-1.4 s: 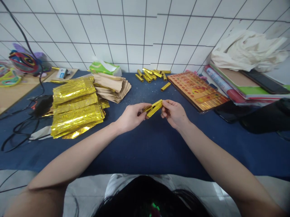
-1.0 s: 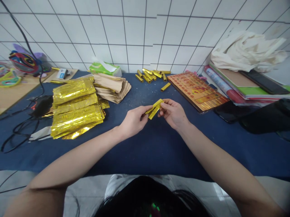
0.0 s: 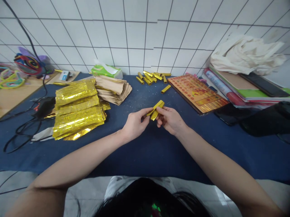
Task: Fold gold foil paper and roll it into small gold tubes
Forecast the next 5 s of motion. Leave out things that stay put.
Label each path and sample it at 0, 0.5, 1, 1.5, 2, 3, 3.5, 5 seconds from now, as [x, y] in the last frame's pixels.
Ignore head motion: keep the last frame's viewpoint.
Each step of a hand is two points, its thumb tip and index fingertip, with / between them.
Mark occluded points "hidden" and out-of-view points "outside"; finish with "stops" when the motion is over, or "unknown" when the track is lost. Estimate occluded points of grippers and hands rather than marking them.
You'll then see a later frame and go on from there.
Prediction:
folded gold foil paper tube: [156, 110] [158, 109] [154, 118] [155, 125] [148, 104] [150, 117] [151, 122] [148, 123]
left hand: [148, 117]/[153, 109] [150, 119]/[155, 109] [150, 116]/[152, 106] [154, 116]/[150, 118] [142, 103]/[139, 106] [152, 116]/[155, 111] [148, 121]/[156, 110] [147, 117]/[151, 115]
right hand: [156, 107]/[157, 111] [156, 106]/[158, 110] [150, 115]/[151, 116] [148, 120]/[153, 123] [157, 108]/[160, 106] [155, 111]/[157, 113] [154, 113]/[156, 116] [151, 115]/[152, 117]

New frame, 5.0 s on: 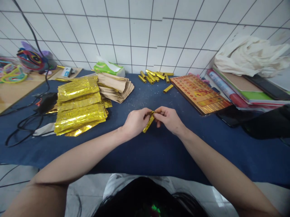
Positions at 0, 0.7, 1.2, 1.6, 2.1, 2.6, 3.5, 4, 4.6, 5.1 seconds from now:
folded gold foil paper tube: [149, 122] [150, 122] [154, 118] [154, 120] [154, 120] [155, 119] [156, 110] [158, 112] [156, 108] [156, 107]
left hand: [149, 116]/[153, 114] [149, 117]/[154, 116] [150, 117]/[156, 114] [150, 122]/[158, 113] [148, 124]/[160, 118] [150, 126]/[162, 117] [152, 114]/[155, 107] [151, 118]/[158, 110] [148, 109]/[150, 106] [150, 111]/[149, 108]
right hand: [153, 114]/[154, 116] [152, 115]/[155, 115] [155, 114]/[156, 116] [158, 114]/[160, 115] [159, 113]/[160, 115] [159, 109]/[160, 113] [162, 105]/[161, 107] [162, 107]/[163, 109] [163, 106]/[163, 108] [164, 105]/[164, 107]

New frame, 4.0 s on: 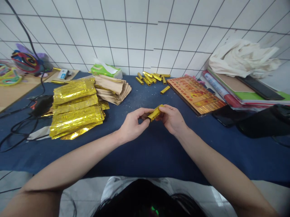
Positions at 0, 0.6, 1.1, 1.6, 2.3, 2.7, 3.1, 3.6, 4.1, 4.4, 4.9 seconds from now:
folded gold foil paper tube: [155, 113] [153, 110] [153, 109] [153, 110] [155, 110] [152, 112] [152, 109] [152, 113] [150, 120] [150, 113] [149, 112]
left hand: [148, 120]/[154, 112] [145, 111]/[147, 107] [147, 112]/[146, 109] [144, 118]/[149, 112] [145, 119]/[150, 112] [149, 118]/[152, 110] [146, 115]/[151, 107] [149, 119]/[155, 110] [151, 122]/[157, 112] [149, 117]/[154, 111] [149, 113]/[149, 110]
right hand: [158, 108]/[160, 110] [160, 107]/[160, 109] [161, 107]/[160, 108] [159, 107]/[160, 109] [160, 107]/[162, 107] [156, 108]/[158, 109] [157, 107]/[156, 112] [154, 111]/[156, 114] [153, 116]/[156, 117] [153, 113]/[154, 110] [155, 111]/[155, 106]

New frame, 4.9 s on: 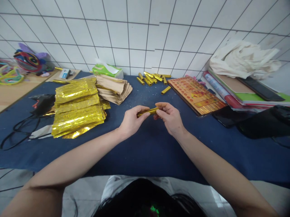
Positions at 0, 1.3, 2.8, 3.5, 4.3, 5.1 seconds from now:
left hand: [150, 113]/[150, 110] [149, 108]/[147, 110] [149, 109]/[147, 107] [150, 111]/[148, 109] [149, 112]/[147, 107] [146, 105]/[142, 107]

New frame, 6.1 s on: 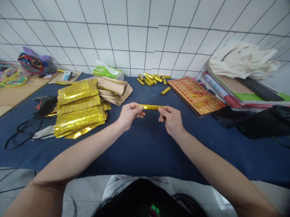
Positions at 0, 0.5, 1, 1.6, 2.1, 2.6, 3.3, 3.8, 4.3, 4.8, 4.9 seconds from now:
folded gold foil paper tube: [151, 107] [148, 110] [147, 111] [148, 113] [153, 105] [157, 82] [155, 91] stops
gold foil sheet with tan paper backing: hidden hidden hidden hidden hidden hidden hidden hidden [79, 82] [70, 77] [83, 70]
left hand: [145, 107]/[141, 108] [150, 113]/[149, 108] [149, 111]/[147, 108] [148, 109]/[146, 111] [145, 106]/[144, 110] [146, 110]/[147, 113] [157, 123]/[154, 127] [156, 126]/[160, 121] [155, 124]/[160, 120] [156, 124]/[156, 125] [155, 124]/[156, 126]
right hand: [159, 108]/[159, 110] [157, 108]/[159, 111] [154, 111]/[153, 109] [154, 111]/[153, 113] [160, 107]/[160, 107] [159, 88]/[159, 88] [125, 96]/[126, 98] [96, 97]/[93, 93] [96, 103]/[96, 100] [94, 85]/[93, 86] [109, 75]/[106, 77]

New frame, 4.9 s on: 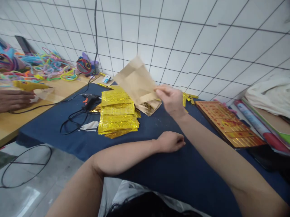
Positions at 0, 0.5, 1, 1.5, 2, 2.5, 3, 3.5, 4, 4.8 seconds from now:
gold foil sheet with tan paper backing: [137, 83] [182, 124] [175, 121] [173, 120] [175, 122] [172, 126] stops
left hand: [184, 144]/[184, 145] [188, 147]/[189, 139] [172, 136]/[178, 135] [172, 138]/[175, 128] [166, 129]/[169, 128] [163, 134]/[164, 134] [163, 135]/[163, 137] [162, 132]/[161, 133] [161, 130]/[159, 130] [177, 160]/[176, 138]
right hand: [157, 91]/[153, 92] [200, 138]/[191, 136] [192, 136]/[188, 123] [182, 130]/[180, 122] [178, 132]/[176, 124] [179, 138]/[174, 138] [177, 139]/[173, 139] [178, 135]/[175, 134] stops

